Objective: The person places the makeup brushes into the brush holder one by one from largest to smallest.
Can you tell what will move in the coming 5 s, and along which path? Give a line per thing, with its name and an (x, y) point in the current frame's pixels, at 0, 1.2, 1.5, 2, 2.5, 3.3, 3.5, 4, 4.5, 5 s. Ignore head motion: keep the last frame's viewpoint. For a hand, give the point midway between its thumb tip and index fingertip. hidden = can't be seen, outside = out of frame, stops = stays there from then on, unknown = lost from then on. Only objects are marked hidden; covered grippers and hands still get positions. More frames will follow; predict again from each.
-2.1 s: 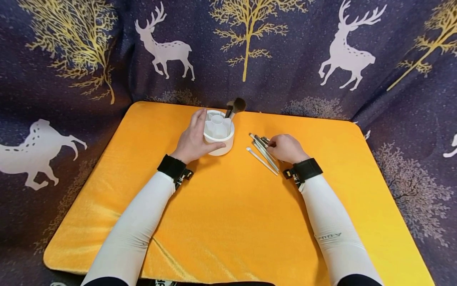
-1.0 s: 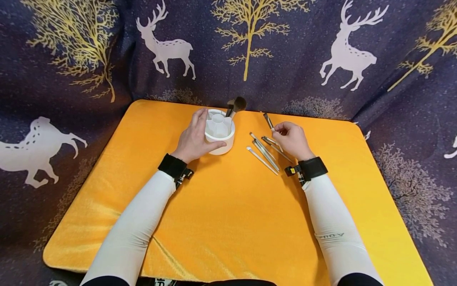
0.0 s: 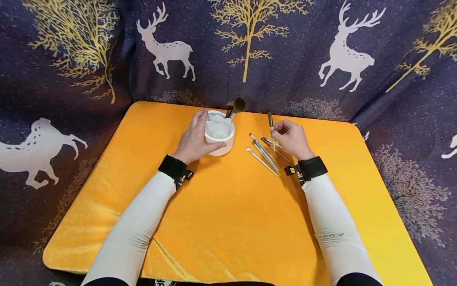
medium flat makeup brush: (272, 130) (261, 122) (256, 120) (249, 117) (242, 113) (236, 114) (234, 115) (228, 122) stops
right hand: (273, 130) (262, 123) (257, 122) (250, 119) (243, 115) (236, 115) (234, 116) (233, 118) (243, 116) (258, 116)

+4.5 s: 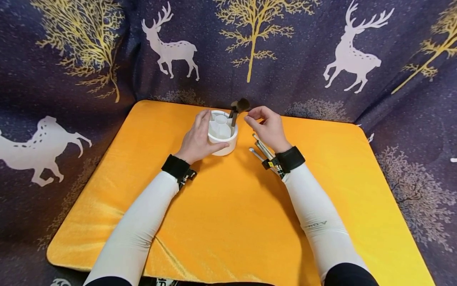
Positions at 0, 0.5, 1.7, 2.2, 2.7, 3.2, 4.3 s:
right hand: (246, 116) (262, 117) (281, 122) (285, 123) (287, 126) (286, 129) (283, 141)

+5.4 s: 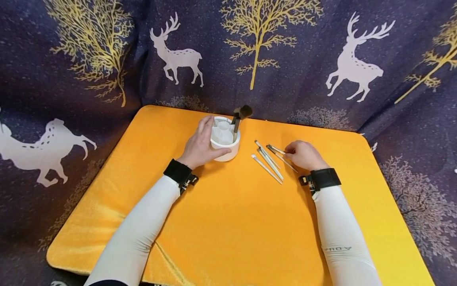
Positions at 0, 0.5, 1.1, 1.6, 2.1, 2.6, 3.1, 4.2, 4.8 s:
small white-handled makeup brush: (286, 154) (286, 154) (286, 153) (286, 154) (287, 152) (286, 149) (286, 145) (283, 138) (281, 133)
right hand: (284, 153) (284, 154) (284, 155) (284, 155) (284, 153) (284, 149) (284, 145) (282, 137) (281, 130)

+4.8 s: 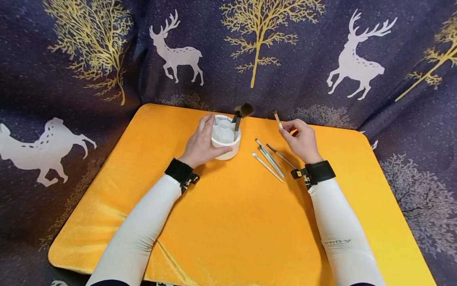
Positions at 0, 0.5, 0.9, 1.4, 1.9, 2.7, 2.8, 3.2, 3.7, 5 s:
small white-handled makeup brush: (282, 130) (276, 125) (271, 122) (264, 119) (254, 117) (244, 118) (243, 118) (241, 119) (239, 120) (282, 188)
right hand: (281, 128) (275, 125) (271, 121) (263, 119) (253, 118) (244, 117) (243, 118) (241, 118) (239, 119) (255, 133)

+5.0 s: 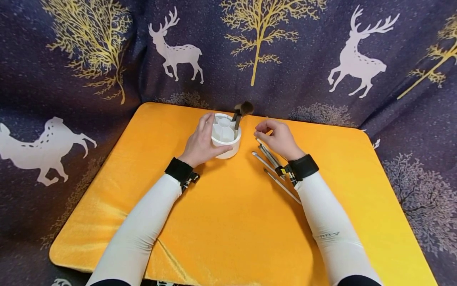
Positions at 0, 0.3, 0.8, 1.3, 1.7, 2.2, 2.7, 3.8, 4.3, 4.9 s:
small white-handled makeup brush: (283, 186) (283, 186) (283, 186) (283, 186) (283, 186) (283, 186) (282, 186) (267, 153) (257, 142) (251, 132)
right hand: (255, 132) (259, 139) (262, 153) (266, 164) (269, 175) (271, 180) (272, 183) (259, 148) (252, 136) (248, 125)

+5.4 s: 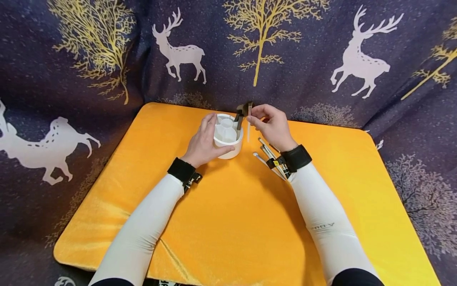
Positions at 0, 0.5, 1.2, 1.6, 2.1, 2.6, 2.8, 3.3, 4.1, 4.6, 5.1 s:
small white-handled makeup brush: (249, 122) (244, 116) (239, 119) (245, 130) stops
right hand: (248, 115) (246, 109) (241, 111) (241, 111) (248, 111) (257, 115) (259, 115) (260, 117) (270, 126) (280, 134) (282, 147)

